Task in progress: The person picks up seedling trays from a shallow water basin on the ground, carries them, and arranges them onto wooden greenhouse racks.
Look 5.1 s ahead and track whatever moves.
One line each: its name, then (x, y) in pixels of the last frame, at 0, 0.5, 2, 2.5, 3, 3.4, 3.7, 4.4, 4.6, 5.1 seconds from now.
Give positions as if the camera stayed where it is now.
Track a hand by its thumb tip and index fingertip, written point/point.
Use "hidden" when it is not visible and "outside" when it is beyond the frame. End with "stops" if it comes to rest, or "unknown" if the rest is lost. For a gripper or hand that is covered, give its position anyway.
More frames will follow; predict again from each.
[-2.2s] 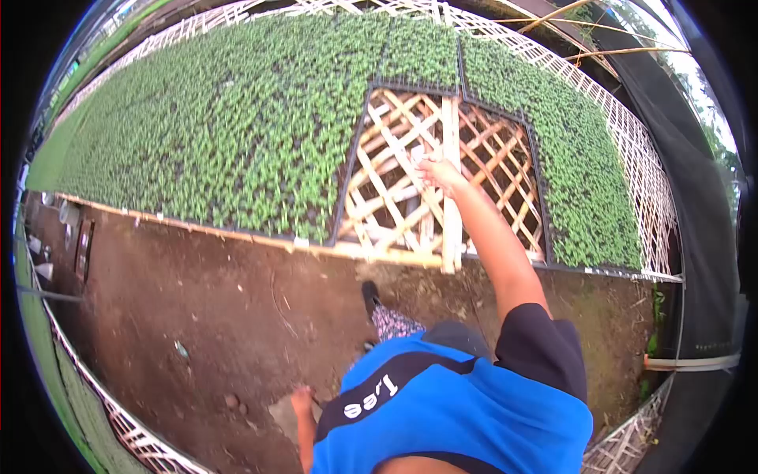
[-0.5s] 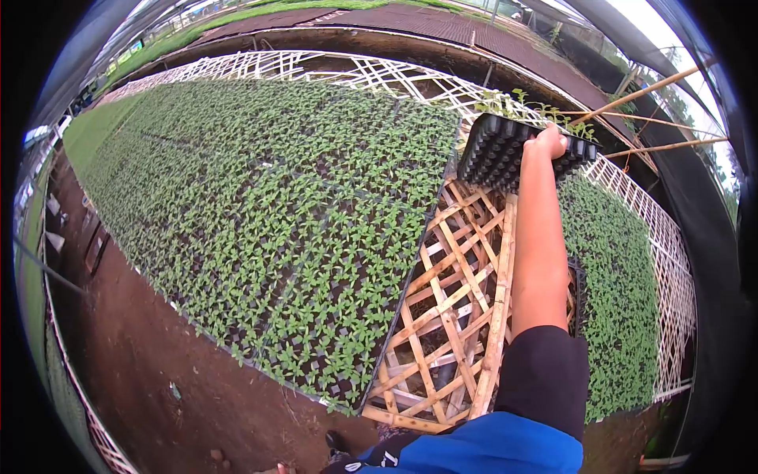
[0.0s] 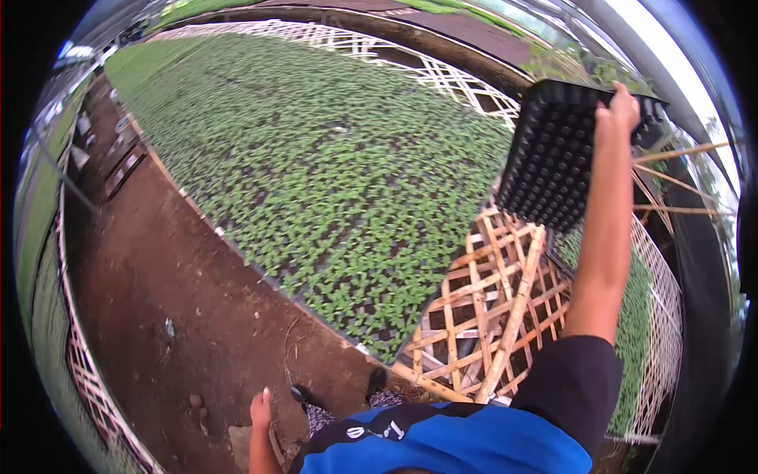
black seedling tray with green seedlings: (561, 148) (212, 155) (95, 187) (92, 158) (86, 149) (89, 139) (95, 139) (115, 163) (119, 169) (123, 172)
left hand: (266, 391)/(269, 401) (190, 316)/(204, 315) (85, 223)/(82, 224) (80, 187)/(78, 189) (74, 171)/(73, 173) (78, 157)/(76, 159) (85, 155)/(84, 156) (103, 180)/(102, 181) (106, 186)/(105, 187) (108, 190)/(108, 191)

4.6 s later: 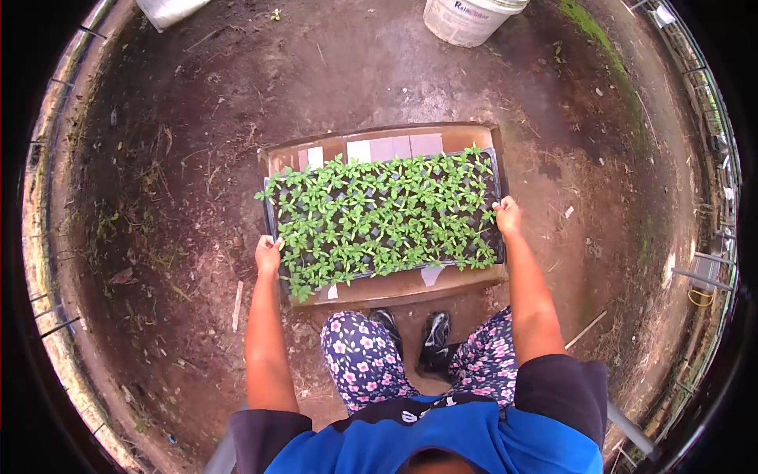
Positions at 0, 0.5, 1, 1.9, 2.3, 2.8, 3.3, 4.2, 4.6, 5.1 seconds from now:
black seedling tray with green seedlings: (383, 222) (387, 217) (382, 221) (382, 220) (381, 219) (385, 219) (387, 218) (385, 219) (399, 224) (741, 227)
left hand: (281, 238)/(274, 244) (282, 241)/(280, 235) (285, 249)/(284, 243) (286, 243)/(288, 242) (286, 242)/(288, 241) (287, 243)/(288, 241) (288, 245)/(289, 239) (288, 234)/(283, 241) (242, 246)/(232, 255) unknown
right hand: (493, 204)/(502, 208) (496, 204)/(498, 199) (491, 205)/(489, 198) (491, 208)/(490, 205) (490, 207)/(488, 205) (491, 207)/(491, 205) (490, 207)/(488, 205) (487, 202)/(493, 208) (552, 201)/(559, 208) (731, 213)/(727, 229)

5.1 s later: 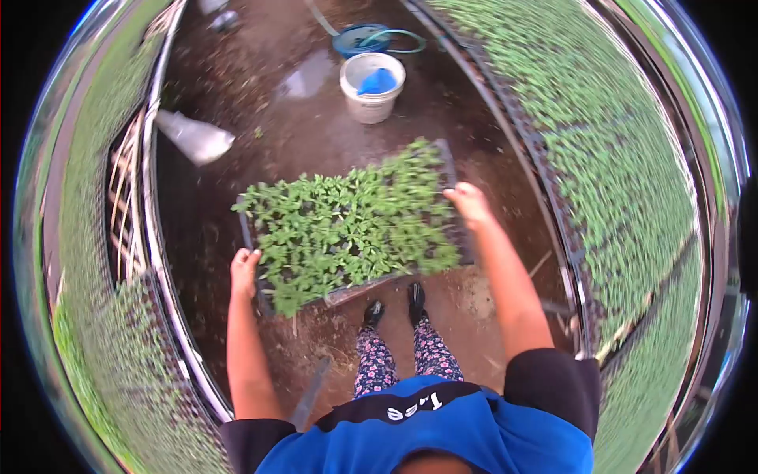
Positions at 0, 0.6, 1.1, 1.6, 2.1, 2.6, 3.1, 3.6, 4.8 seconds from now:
black seedling tray with green seedlings: (352, 230) (529, 353) outside outside outside outside outside outside outside
left hand: (259, 252)/(251, 262) (471, 303)/(458, 306) outside/(572, 472) outside outside outside outside outside outside
right hand: (446, 193)/(452, 198) (555, 384)/(556, 393) outside outside outside outside outside outside outside

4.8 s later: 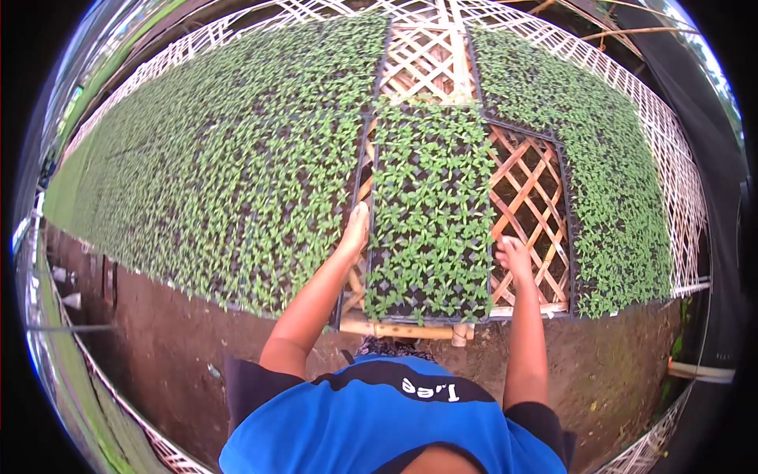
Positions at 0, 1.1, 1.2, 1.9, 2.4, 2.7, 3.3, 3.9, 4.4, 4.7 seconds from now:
black seedling tray with green seedlings: (429, 211) (437, 101) (436, 84) (433, 64) (428, 58) (428, 58) (428, 58) hidden hidden hidden
left hand: (363, 203)/(369, 200) (396, 93)/(389, 97) (396, 76)/(388, 81) (390, 57)/(385, 56) (368, 138)/(367, 123) (322, 333)/(311, 321) (308, 443)/(310, 444) (219, 423)/(222, 423) (182, 400)/(187, 400) (158, 382)/(162, 384)
right hand: (504, 240)/(501, 239) (479, 105)/(487, 112) (476, 87)/(483, 93) (476, 65)/(477, 66) (495, 192)/(494, 185) (411, 292)/(406, 278) (229, 391)/(227, 379) (152, 374)/(154, 369) (113, 363)/(116, 362) (116, 308)/(119, 306)

